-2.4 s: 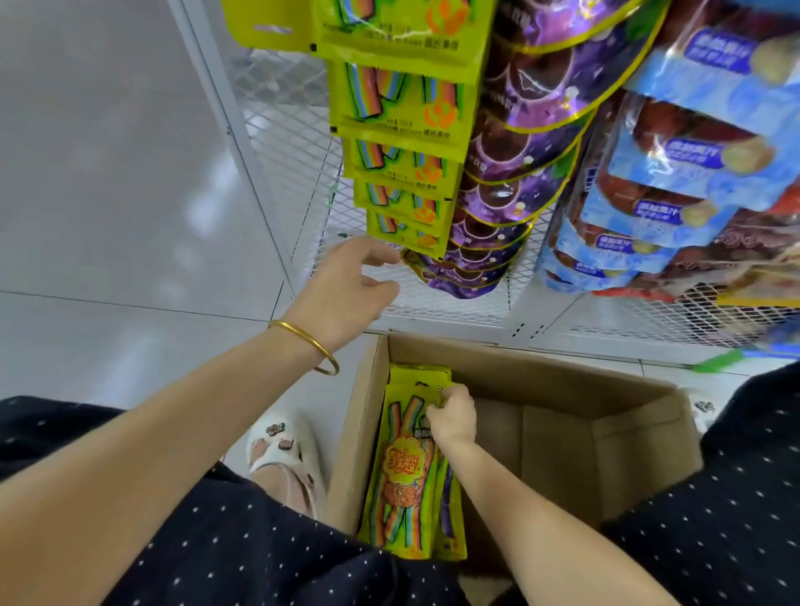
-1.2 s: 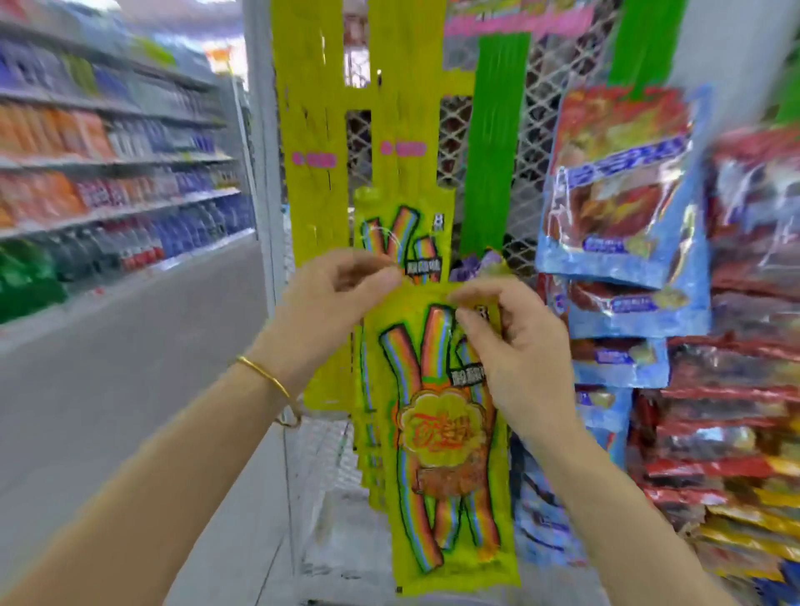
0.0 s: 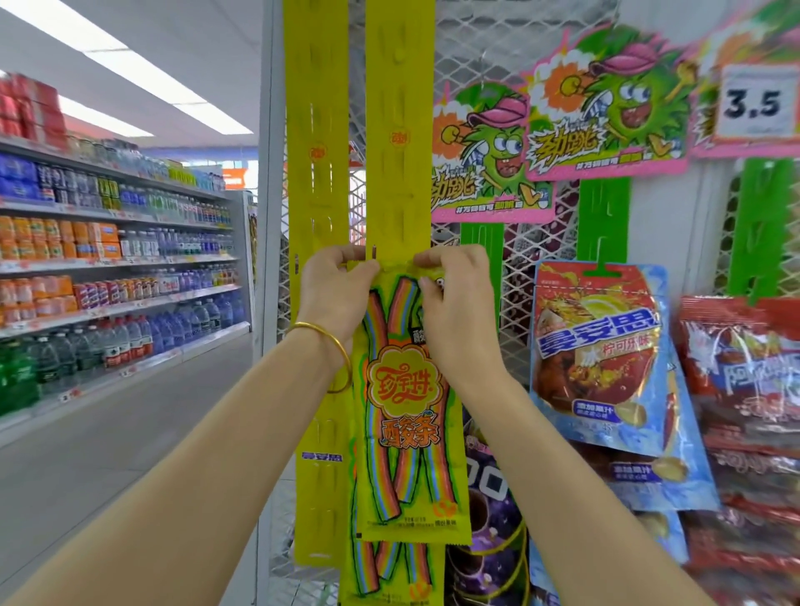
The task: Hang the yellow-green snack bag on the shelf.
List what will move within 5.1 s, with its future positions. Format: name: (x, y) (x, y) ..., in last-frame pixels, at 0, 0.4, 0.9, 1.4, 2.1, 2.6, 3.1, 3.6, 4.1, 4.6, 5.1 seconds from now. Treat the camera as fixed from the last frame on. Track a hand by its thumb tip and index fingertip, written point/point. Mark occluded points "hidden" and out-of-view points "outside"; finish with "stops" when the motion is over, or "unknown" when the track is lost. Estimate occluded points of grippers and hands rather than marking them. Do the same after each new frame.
yellow-green rainbow candy bag: (408, 400) (401, 425) (392, 526) stops
yellow-green rainbow candy bag: hidden hidden hidden outside outside (464, 482) (412, 333) (408, 354) (438, 345) (435, 340) (436, 338)
left hand: (375, 255)/(370, 245) (372, 281)/(368, 252) (383, 541)/(389, 510) outside outside (346, 275)/(349, 263) (379, 180)/(345, 212) (379, 208)/(373, 194) (372, 220)/(371, 195) (368, 227)/(382, 215) (367, 221)/(382, 211)
right hand: (427, 270)/(420, 252) (419, 299)/(418, 281) (412, 555)/(414, 533) outside outside (481, 353)/(449, 320) (441, 219)/(424, 187) (435, 237)/(419, 204) (437, 225)/(414, 189) stops

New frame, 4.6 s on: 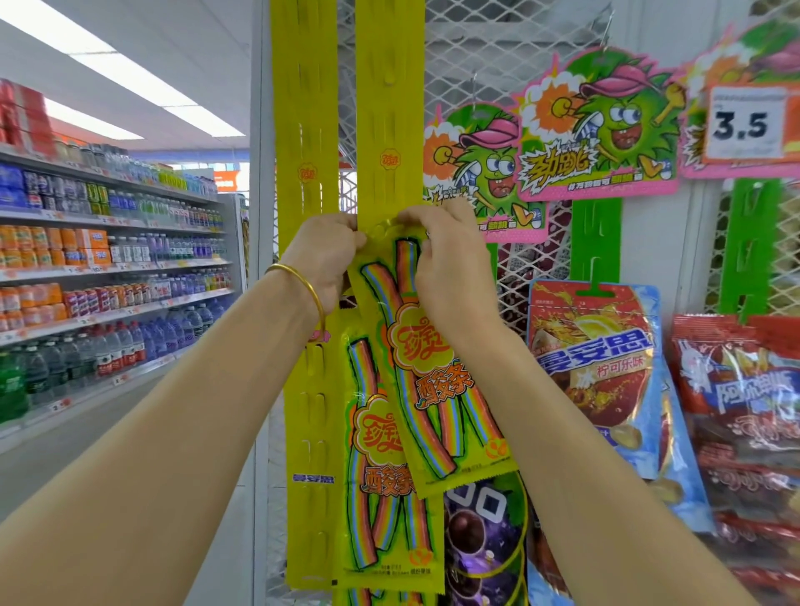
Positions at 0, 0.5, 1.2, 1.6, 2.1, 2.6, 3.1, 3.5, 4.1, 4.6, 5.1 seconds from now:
yellow-green rainbow candy bag: (430, 356) (432, 355) (377, 382) (397, 381) (389, 473) stops
yellow-green rainbow candy bag: outside outside outside outside outside outside outside outside outside (441, 384) (407, 290)
left hand: (361, 247)/(375, 236) (360, 241)/(375, 231) (352, 259)/(347, 233) (349, 269)/(340, 247) (370, 369)/(343, 315) outside outside outside outside (360, 166)/(360, 172) (381, 141)/(373, 139)
right hand: (430, 242)/(404, 207) (428, 244)/(405, 205) (416, 282)/(426, 249) (426, 281)/(446, 247) (431, 354)/(462, 323) outside outside outside outside (444, 244)/(442, 221) (420, 174)/(417, 147)

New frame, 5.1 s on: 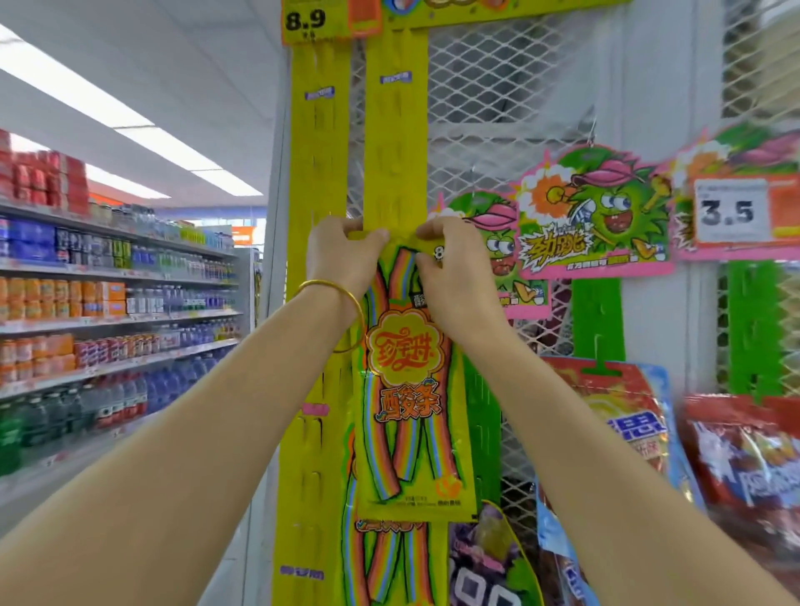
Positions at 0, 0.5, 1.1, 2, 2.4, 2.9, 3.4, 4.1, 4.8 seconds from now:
yellow-green rainbow candy bag: (410, 372) (412, 380) (391, 410) hidden hidden hidden hidden (389, 511) (389, 511)
left hand: (387, 223)/(380, 221) (380, 249)/(381, 232) (366, 282)/(353, 240) outside outside outside outside outside outside
right hand: (424, 253)/(421, 228) (423, 256)/(416, 233) (411, 288)/(423, 272) outside outside outside outside outside outside

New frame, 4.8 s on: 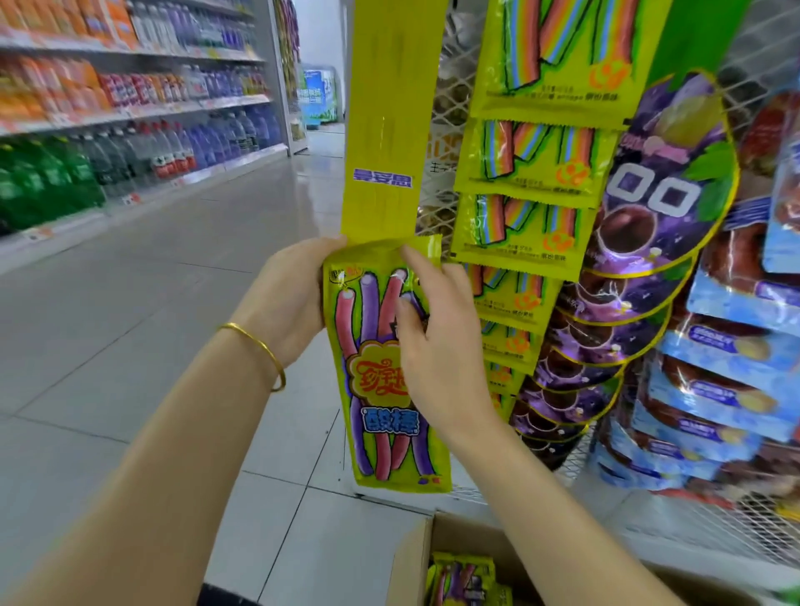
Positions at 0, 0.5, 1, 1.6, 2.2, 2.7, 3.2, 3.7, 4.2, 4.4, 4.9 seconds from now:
yellow-green purple candy bag: (388, 375) (400, 378) (401, 391) (409, 383) (409, 392) (414, 380) (409, 388) (415, 376) (418, 375) (416, 379) (392, 397)
left hand: (349, 239)/(373, 246) (383, 250)/(393, 259) (385, 258)/(393, 268) (379, 255)/(387, 251) (381, 262)/(386, 252) (380, 251)/(386, 241) (385, 254)/(391, 243) (390, 250)/(402, 238) (391, 252)/(398, 244) (393, 254)/(400, 249) (384, 256)/(384, 265)
right hand: (402, 293)/(401, 240) (411, 294)/(415, 239) (411, 308)/(415, 251) (415, 295)/(410, 241) (419, 303)/(414, 254) (411, 282)/(401, 231) (420, 299)/(409, 246) (421, 280)/(407, 241) (421, 282)/(400, 239) (423, 290)/(407, 244) (407, 316)/(414, 278)

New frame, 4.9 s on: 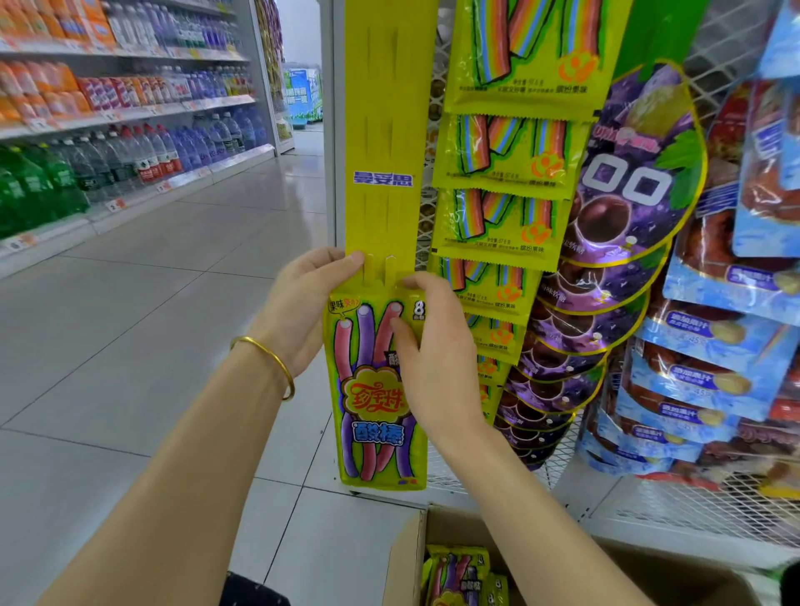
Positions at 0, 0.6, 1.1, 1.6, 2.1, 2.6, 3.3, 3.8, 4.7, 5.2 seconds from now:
yellow-green purple candy bag: (376, 394) (367, 365) (377, 346) (395, 414) stops
yellow-green purple candy bag: (455, 582) (455, 582) (455, 582) (455, 582) outside (467, 596) (390, 341) (382, 311) (374, 319) (368, 325)
left hand: (367, 254)/(368, 263) (339, 252)/(348, 257) (347, 243)/(348, 239) (397, 432)/(367, 404) (419, 453)/(406, 439) (448, 453)/(433, 439) (340, 195)/(344, 204) (389, 187)/(388, 188) (367, 176)/(372, 198) (366, 187)/(378, 197)
right hand: (392, 313)/(398, 275) (411, 371)/(395, 301) (423, 369)/(403, 313) (495, 494)/(471, 476) (467, 605)/(487, 599) (474, 563)/(475, 550) (391, 288)/(397, 221) (391, 265)/(409, 196) (384, 263)/(398, 169) (375, 273)/(395, 186)

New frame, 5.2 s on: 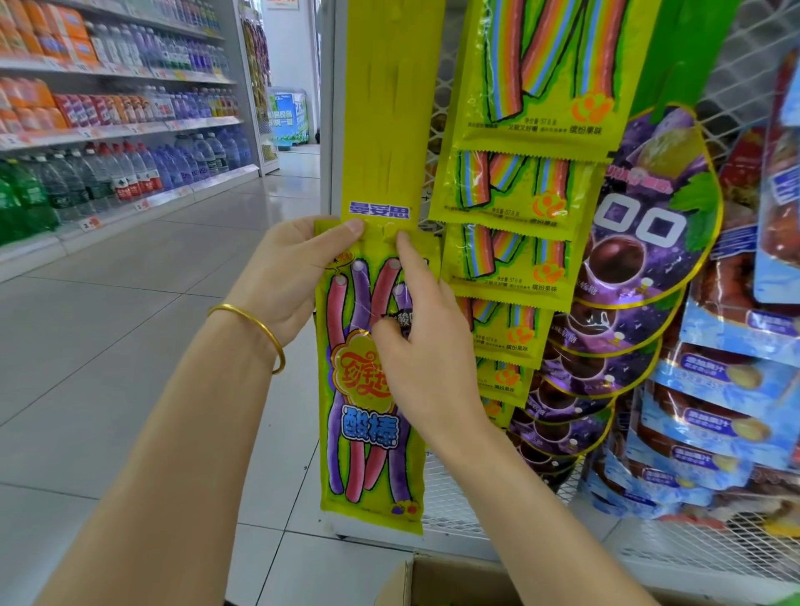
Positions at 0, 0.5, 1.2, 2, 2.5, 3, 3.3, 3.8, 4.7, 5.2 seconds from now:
yellow-green purple candy bag: (370, 375) (364, 359) (366, 371) (377, 351) (377, 351) (377, 351) (377, 351) (377, 351) (377, 351) hidden
yellow-green purple candy bag: outside outside outside outside outside outside outside (483, 598) (436, 276) (373, 205)
left hand: (365, 221)/(377, 230) (361, 195)/(371, 223) (343, 235)/(357, 245) (340, 329)/(315, 314) (412, 499)/(412, 479) (410, 492)/(410, 475) (412, 496)/(414, 484) (466, 500)/(455, 486) (346, 122)/(365, 150) (360, 107)/(376, 155)
right hand: (375, 313)/(397, 221) (370, 299)/(388, 199) (373, 325)/(389, 231) (460, 488)/(427, 456) outside outside outside (494, 551)/(518, 558) (442, 234)/(414, 172) (415, 167)/(405, 102)

